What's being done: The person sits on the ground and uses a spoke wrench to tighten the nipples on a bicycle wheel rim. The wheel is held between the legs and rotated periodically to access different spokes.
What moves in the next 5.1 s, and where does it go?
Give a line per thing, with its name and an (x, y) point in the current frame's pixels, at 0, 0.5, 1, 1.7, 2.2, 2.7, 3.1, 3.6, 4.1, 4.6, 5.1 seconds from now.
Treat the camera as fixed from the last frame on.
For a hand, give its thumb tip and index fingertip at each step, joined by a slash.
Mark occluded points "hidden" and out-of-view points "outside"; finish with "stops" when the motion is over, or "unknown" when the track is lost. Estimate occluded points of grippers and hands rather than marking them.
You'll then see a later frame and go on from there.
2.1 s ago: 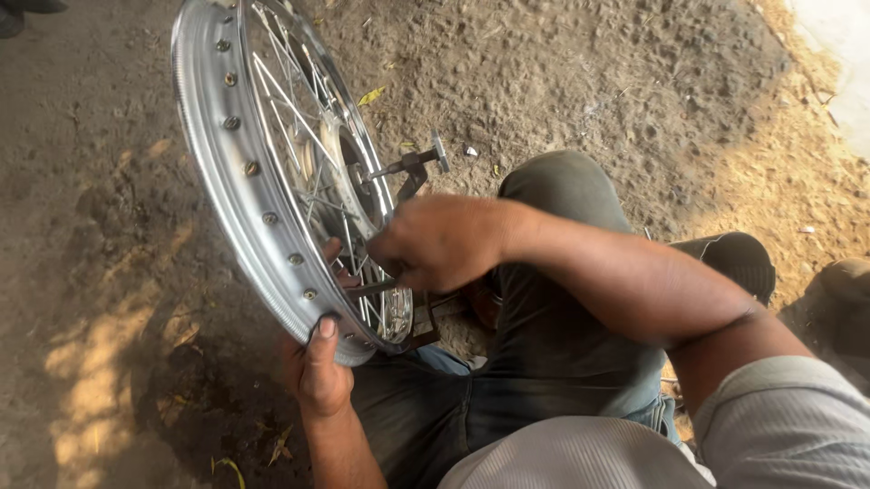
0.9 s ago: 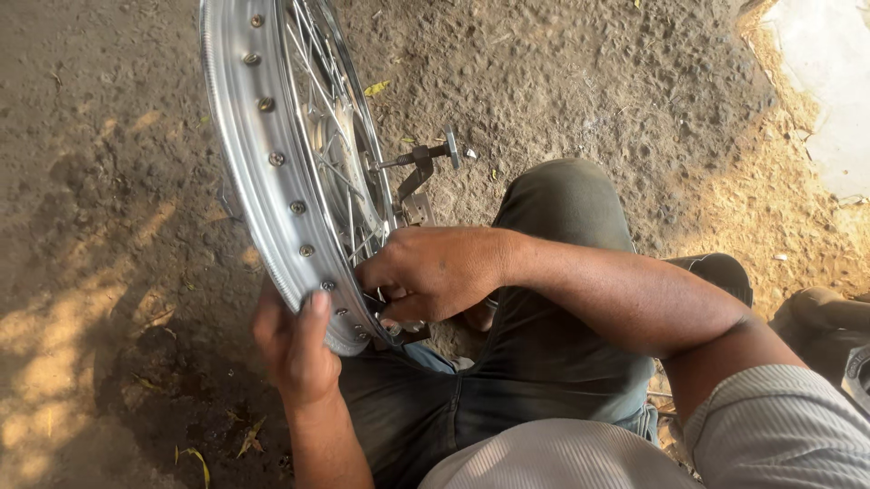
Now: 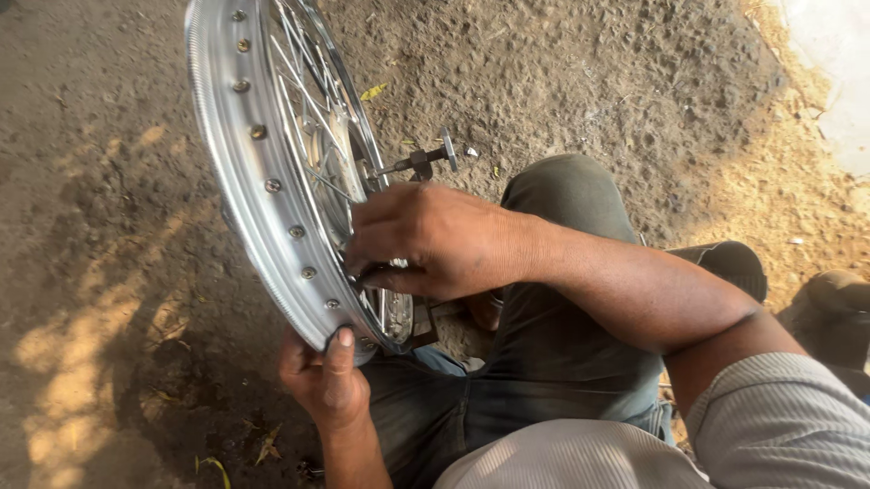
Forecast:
small metal spoke wrench: (367, 273) (374, 305) (367, 268) (369, 295) (366, 270) (379, 288) (379, 288) (378, 287) (375, 280) (373, 275) (365, 272)
left hand: (341, 337)/(331, 310) (326, 319)/(313, 293) (330, 331)/(319, 299) (324, 314)/(311, 287) (343, 330)/(329, 294) (343, 330)/(335, 309) (340, 327)/(336, 311) (341, 329)/(340, 320) (334, 322)/(330, 303) (341, 326)/(319, 293) (326, 317)/(328, 272)
right hand: (373, 294)/(359, 273) (395, 311)/(398, 299) (371, 292)/(359, 262) (376, 311)/(371, 294) (394, 279)/(395, 265) (380, 308)/(384, 293) (383, 307)/(389, 302) (383, 305)/(385, 284) (388, 306)/(386, 301) (382, 283)/(398, 272) (370, 282)/(361, 271)

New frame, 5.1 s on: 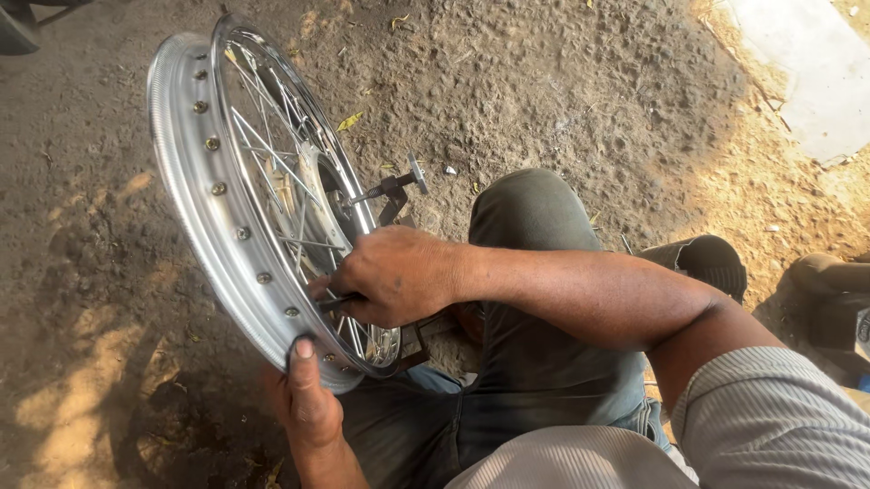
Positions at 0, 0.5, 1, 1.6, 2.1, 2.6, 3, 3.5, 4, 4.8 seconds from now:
small metal spoke wrench: (340, 300) (335, 296) (306, 251) (348, 310) (339, 301) (353, 331) (346, 297) (356, 304) (327, 263) (350, 306)
left hand: (303, 347)/(305, 302) (301, 342)/(310, 326) (300, 347)/(303, 312) (308, 353)/(304, 313) (306, 350)/(302, 308) (302, 345)/(300, 310) (293, 343)/(278, 323) (304, 347)/(306, 314) (306, 345)/(312, 310) (308, 333)/(276, 270)
right hand: (345, 309)/(336, 299) (338, 310)/(319, 300) (312, 268)/(290, 222) (358, 306)/(354, 303) (355, 295)/(351, 293) (363, 347)/(356, 338) (369, 297)/(367, 293) (362, 302)/(375, 299) (323, 267)/(314, 244) (368, 306)/(373, 301)

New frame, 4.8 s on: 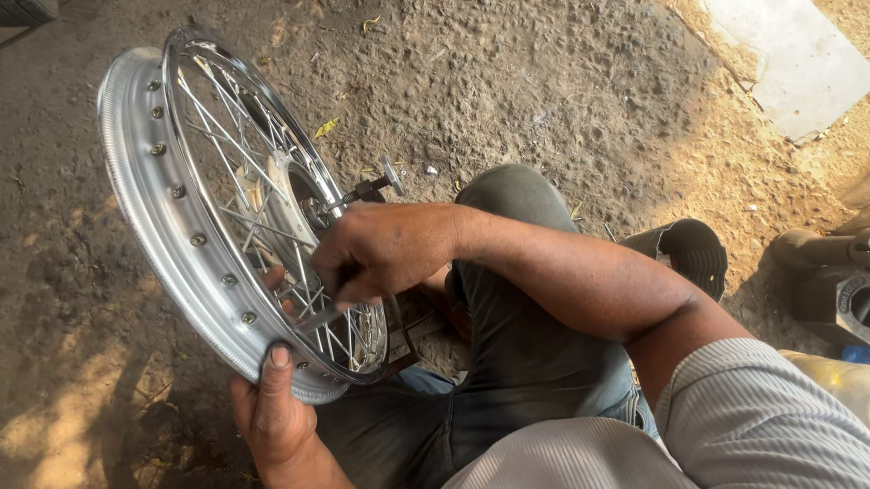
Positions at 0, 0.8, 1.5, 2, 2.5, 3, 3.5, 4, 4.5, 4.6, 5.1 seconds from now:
small metal spoke wrench: (325, 315) (301, 278) (342, 354) (315, 319) (307, 289) (313, 300) (333, 317) (331, 323) (328, 320) (336, 313) (330, 313)
left hand: (281, 346)/(247, 284) (277, 348)/(290, 323) (273, 347)/(268, 314) (291, 366)/(281, 334) (292, 363)/(286, 344) (288, 363)/(287, 350) (286, 358)/(279, 341) (296, 366)/(288, 348) (299, 365)/(302, 349) stops
right hand: (343, 314)/(349, 308) (301, 286)/(288, 279) (345, 370)/(328, 360) (335, 334)/(344, 322) (314, 315)/(304, 294) (350, 319)/(346, 300) (341, 330)/(340, 294) (348, 328)/(351, 313) (341, 327)/(363, 312) (349, 312)/(375, 299) (346, 311)/(368, 306)

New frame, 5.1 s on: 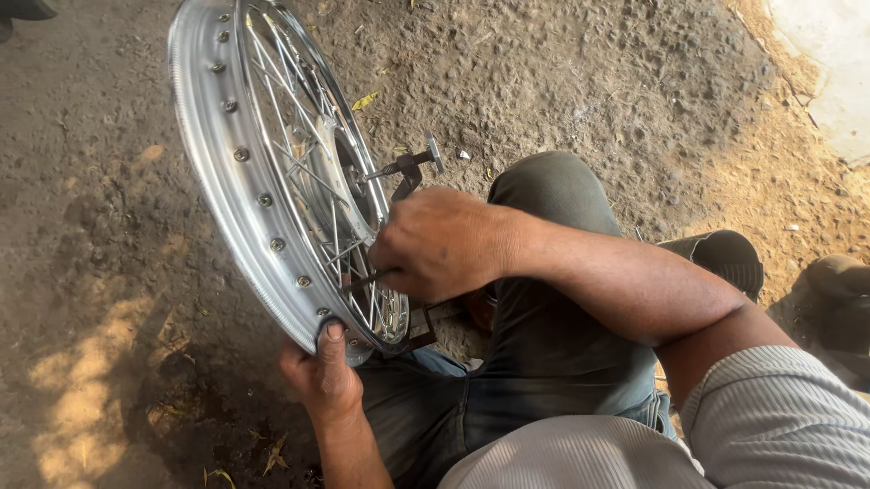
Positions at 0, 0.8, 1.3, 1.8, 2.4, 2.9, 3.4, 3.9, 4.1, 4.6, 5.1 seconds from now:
small metal spoke wrench: (367, 278) (381, 299) (366, 282) (369, 279) (373, 276) (361, 281) (331, 250) (366, 310) (367, 298) (367, 281) (360, 282)
left hand: (333, 331)/(335, 307) (332, 327)/(333, 320) (328, 325)/(329, 308) (327, 320)/(328, 309) (327, 321)/(309, 297) (329, 318)/(309, 263) (326, 325)/(327, 299) (319, 312)/(310, 278) (318, 308)/(319, 278) (318, 309)/(324, 291) (327, 321)/(289, 275)
right hand: (383, 279)/(404, 276) (399, 287)/(395, 285) (393, 261)/(380, 257) (387, 306)/(398, 301) (391, 282)/(399, 278) (374, 288)/(376, 284) (335, 268)/(324, 251) (375, 334)/(371, 321) (394, 303)/(376, 294) (376, 306)/(377, 293) (381, 293)/(361, 290)

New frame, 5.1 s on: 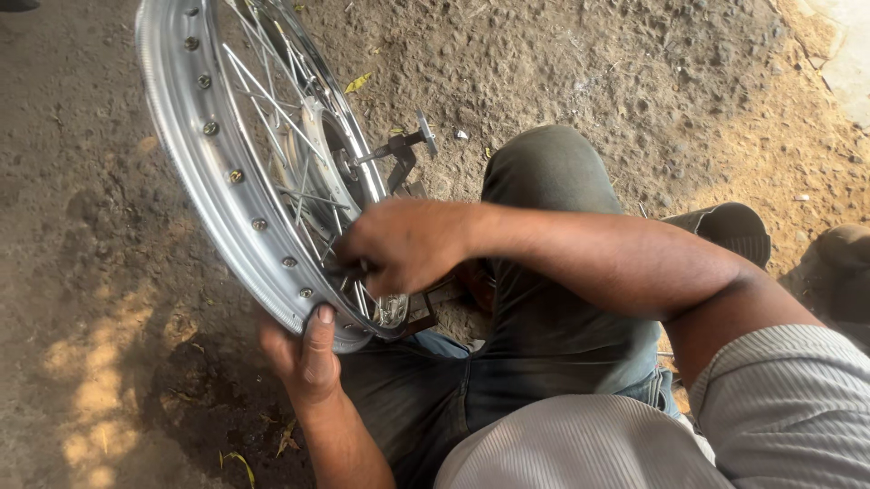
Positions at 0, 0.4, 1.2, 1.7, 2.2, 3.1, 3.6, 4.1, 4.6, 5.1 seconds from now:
small metal spoke wrench: (351, 272) (354, 266) (359, 265) (343, 266) (338, 244) (359, 282) (348, 264) (368, 295) (363, 274) (339, 270)
left hand: (318, 312)/(278, 267) (312, 304)/(299, 279) (318, 309)/(310, 271) (325, 311)/(308, 260) (324, 313)/(317, 270) (323, 302)/(280, 238) (318, 307)/(289, 253) (319, 301)/(307, 257) (326, 319)/(301, 273) (325, 312)/(319, 285)
right hand: (372, 282)/(353, 279) (362, 271)/(346, 270) (385, 263)/(375, 260) (345, 260)/(340, 250) (329, 235)/(332, 213) (384, 287)/(382, 277) (360, 266)/(353, 256) (388, 314)/(403, 291) (397, 283)/(384, 281) (371, 281)/(364, 268)

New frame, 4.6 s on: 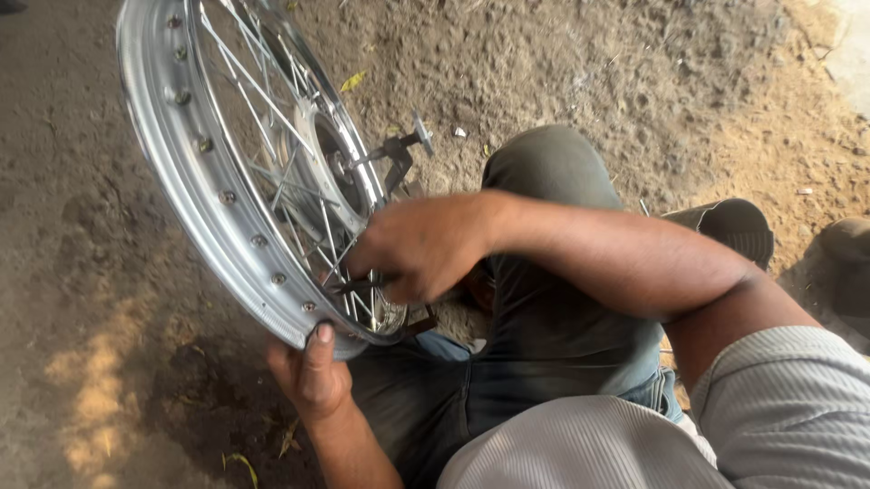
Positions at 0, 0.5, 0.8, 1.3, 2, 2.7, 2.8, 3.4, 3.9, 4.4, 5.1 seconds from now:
small metal spoke wrench: (357, 285) (333, 281) (328, 279) (333, 255) (333, 262) (325, 258) (321, 254) (315, 253) (338, 274) (337, 283) (352, 288)
left hand: (321, 331)/(295, 283) (320, 324)/(314, 295) (318, 328)/(311, 300) (316, 329)/(309, 308) (316, 324)/(313, 308) (317, 321)/(305, 294) (315, 321)/(302, 291) (297, 309)/(290, 298) (315, 330)/(287, 294) (332, 333)/(329, 308) (331, 329)/(328, 307)
right hand: (393, 294)/(379, 291) (366, 291)/(358, 278) (361, 297)/(359, 281) (339, 278)/(326, 250) (371, 272)/(387, 272) (336, 283)/(310, 234) (331, 281)/(305, 234) (327, 242)/(315, 203) (345, 287)/(346, 267) (348, 291)/(358, 269) (359, 289)/(362, 273)

